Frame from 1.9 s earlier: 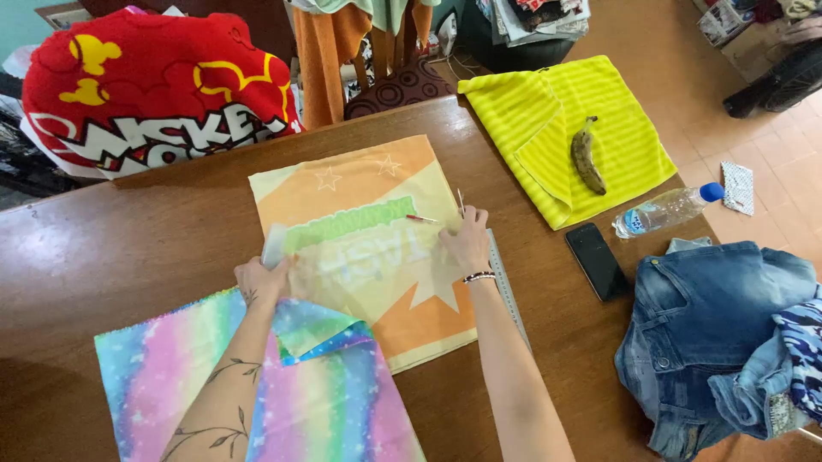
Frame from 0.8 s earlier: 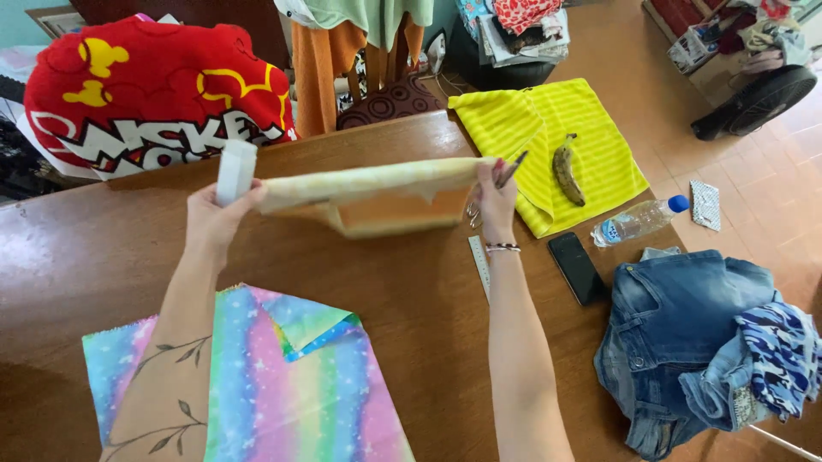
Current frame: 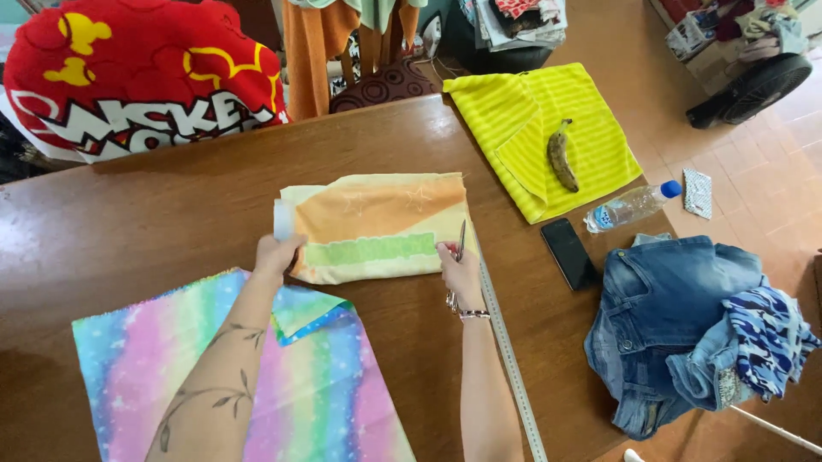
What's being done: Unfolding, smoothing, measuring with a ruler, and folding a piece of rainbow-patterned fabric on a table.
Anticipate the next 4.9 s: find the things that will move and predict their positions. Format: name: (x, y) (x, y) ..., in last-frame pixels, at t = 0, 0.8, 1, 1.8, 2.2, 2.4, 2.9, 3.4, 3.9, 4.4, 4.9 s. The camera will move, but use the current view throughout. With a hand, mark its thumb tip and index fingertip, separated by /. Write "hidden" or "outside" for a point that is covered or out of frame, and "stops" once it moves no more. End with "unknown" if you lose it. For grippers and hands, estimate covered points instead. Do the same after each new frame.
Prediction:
rainbow-patterned fabric: (263, 385) (263, 385) (263, 385) (263, 385) (263, 385) (253, 429) (234, 447) (234, 442) (253, 434) (281, 392) (286, 376)
orange and cream printed cloth: (376, 228) (425, 218) (427, 195) (481, 177) stops
white thread spool: (283, 221) (356, 215) (338, 228) (474, 178) (483, 176) stops
metal scissors: (459, 257) (421, 258) (415, 231) (491, 178) (496, 198) stops
left hand: (308, 239)/(291, 238) (388, 233)/(374, 230) (376, 241)/(361, 240) (499, 202)/(479, 172) (275, 317)/(280, 302) (143, 397)/(95, 409) (98, 351)/(85, 357) (76, 339)/(70, 339) (101, 322)/(97, 321) (136, 281)/(136, 275) (252, 289)/(238, 260)
right hand: (441, 247)/(437, 248) (403, 271)/(417, 241) (408, 240)/(415, 216) (487, 179)/(486, 173) (421, 243)/(422, 226) (356, 329)/(338, 287) (330, 270)/(333, 260) (326, 264)/(335, 255) (346, 258)/(354, 250) (369, 218)/(373, 218) (341, 245)/(336, 216)

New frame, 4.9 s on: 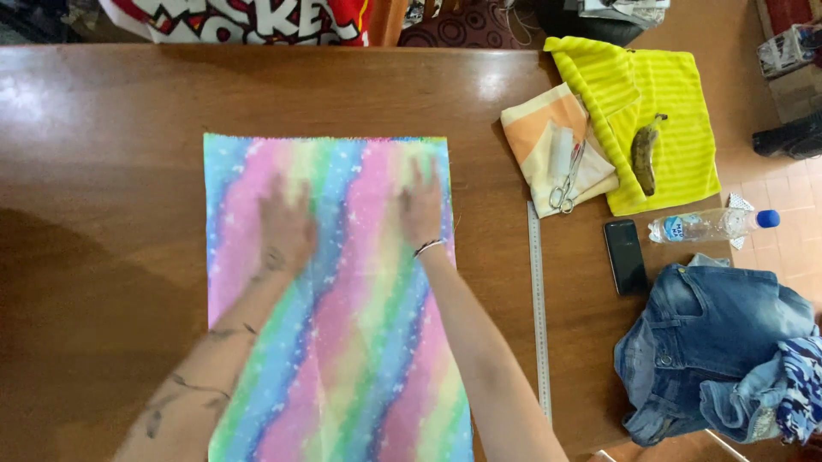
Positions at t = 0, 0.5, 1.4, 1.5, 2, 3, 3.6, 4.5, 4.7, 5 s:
rainbow-patterned fabric: (334, 308) (338, 299) (333, 312) (335, 302) (329, 306) (340, 318) (341, 321) (341, 342) stops
left hand: (311, 214)/(304, 181) (254, 216)/(233, 182) outside outside outside outside (232, 415)/(227, 411) (203, 365)/(205, 368) (211, 377)/(209, 376) (226, 455)/(221, 444)
right hand: (406, 190)/(409, 159) (409, 186)/(432, 158) (466, 454)/(483, 440) outside/(477, 458) outside outside/(466, 458) (456, 378)/(461, 373) (463, 340)/(464, 337) (462, 352)/(462, 346) (464, 418)/(465, 402)

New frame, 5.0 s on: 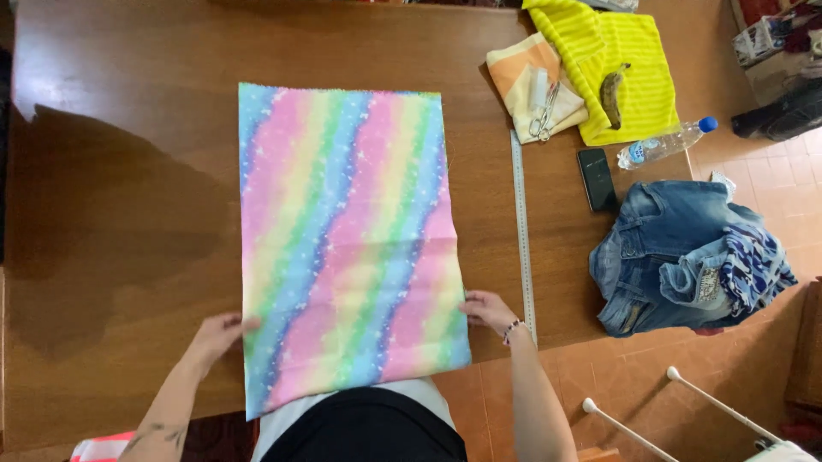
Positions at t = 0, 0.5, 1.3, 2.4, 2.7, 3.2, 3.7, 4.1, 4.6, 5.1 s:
rainbow-patterned fabric: (351, 244) (351, 244) (333, 285) (314, 271) (315, 268) (324, 260) (332, 259) (335, 263) (337, 260) (320, 272)
left hand: (257, 319)/(251, 320) (260, 415)/(263, 418) (154, 136)/(157, 141) (125, 99)/(108, 112) (139, 108)/(112, 113) (227, 242)/(203, 229) (220, 430)/(218, 406) (222, 427)/(216, 415) (195, 308)/(198, 305) (139, 259)/(128, 244)
right hand: (458, 306)/(459, 298) (462, 377)/(463, 369) (521, 150)/(535, 150) (475, 132)/(487, 117) (470, 134)/(477, 126) (434, 210)/(454, 182) (451, 377)/(454, 360) (456, 387)/(459, 361) (468, 276)/(473, 267) (466, 249)/(462, 236)

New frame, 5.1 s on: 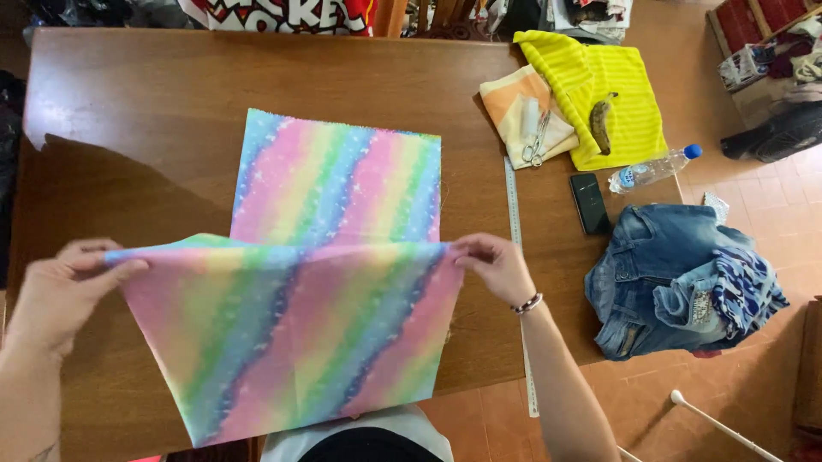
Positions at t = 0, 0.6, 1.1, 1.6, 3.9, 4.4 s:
rainbow-patterned fabric: (315, 282) (329, 271) (328, 197) (330, 121) (346, 223) (351, 147)
left hand: (140, 268)/(131, 253) (139, 82)/(127, 92) outside unknown
right hand: (457, 261)/(452, 249) (510, 124)/(516, 127) (497, 8)/(492, 12) outside (326, 206)/(316, 176) (381, 179)/(381, 164)

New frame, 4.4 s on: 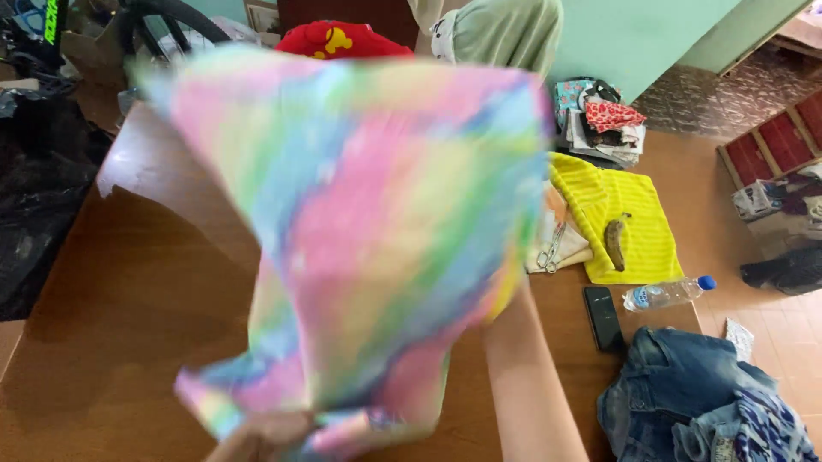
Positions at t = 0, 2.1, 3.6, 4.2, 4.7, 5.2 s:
rainbow-patterned fabric: (372, 244) (397, 210) (350, 206) (362, 222) (354, 230) (335, 247)
chair draped in red Mickey Mouse blanket: (340, 41) (340, 41) (325, 56) (330, 78) stops
left hand: (322, 363)/(346, 346) (399, 310)/(403, 301) (360, 248)/(355, 206) (363, 173)/(358, 151) (360, 193)/(363, 158) (262, 207)/(253, 193)
right hand: (395, 273)/(398, 258) (448, 180)/(449, 181) (375, 47)/(383, 21) (433, 215)/(438, 210) (441, 291)/(445, 287) (430, 323)/(437, 318)

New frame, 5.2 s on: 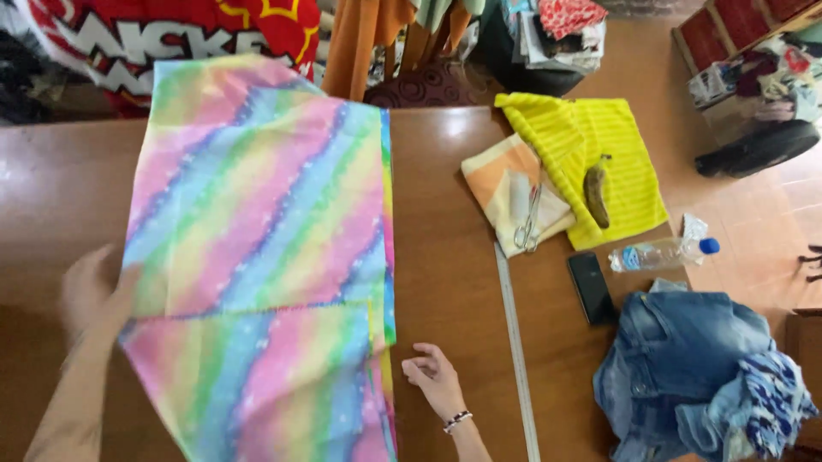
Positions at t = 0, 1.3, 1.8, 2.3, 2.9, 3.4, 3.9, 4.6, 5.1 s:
rainbow-patterned fabric: (263, 282) outside (274, 384) (289, 268) (389, 311) (300, 336) (299, 398) (304, 368) (294, 354)
left hand: (137, 266)/(116, 246) outside outside (305, 372)/(299, 363) (384, 459)/(384, 460) outside outside (160, 452)/(143, 442) (142, 430)/(140, 407)
right hand: (405, 364)/(412, 348) outside outside (373, 366)/(374, 324) (440, 450)/(479, 410) outside/(380, 452) outside (426, 374)/(432, 356) (421, 333)/(428, 329)

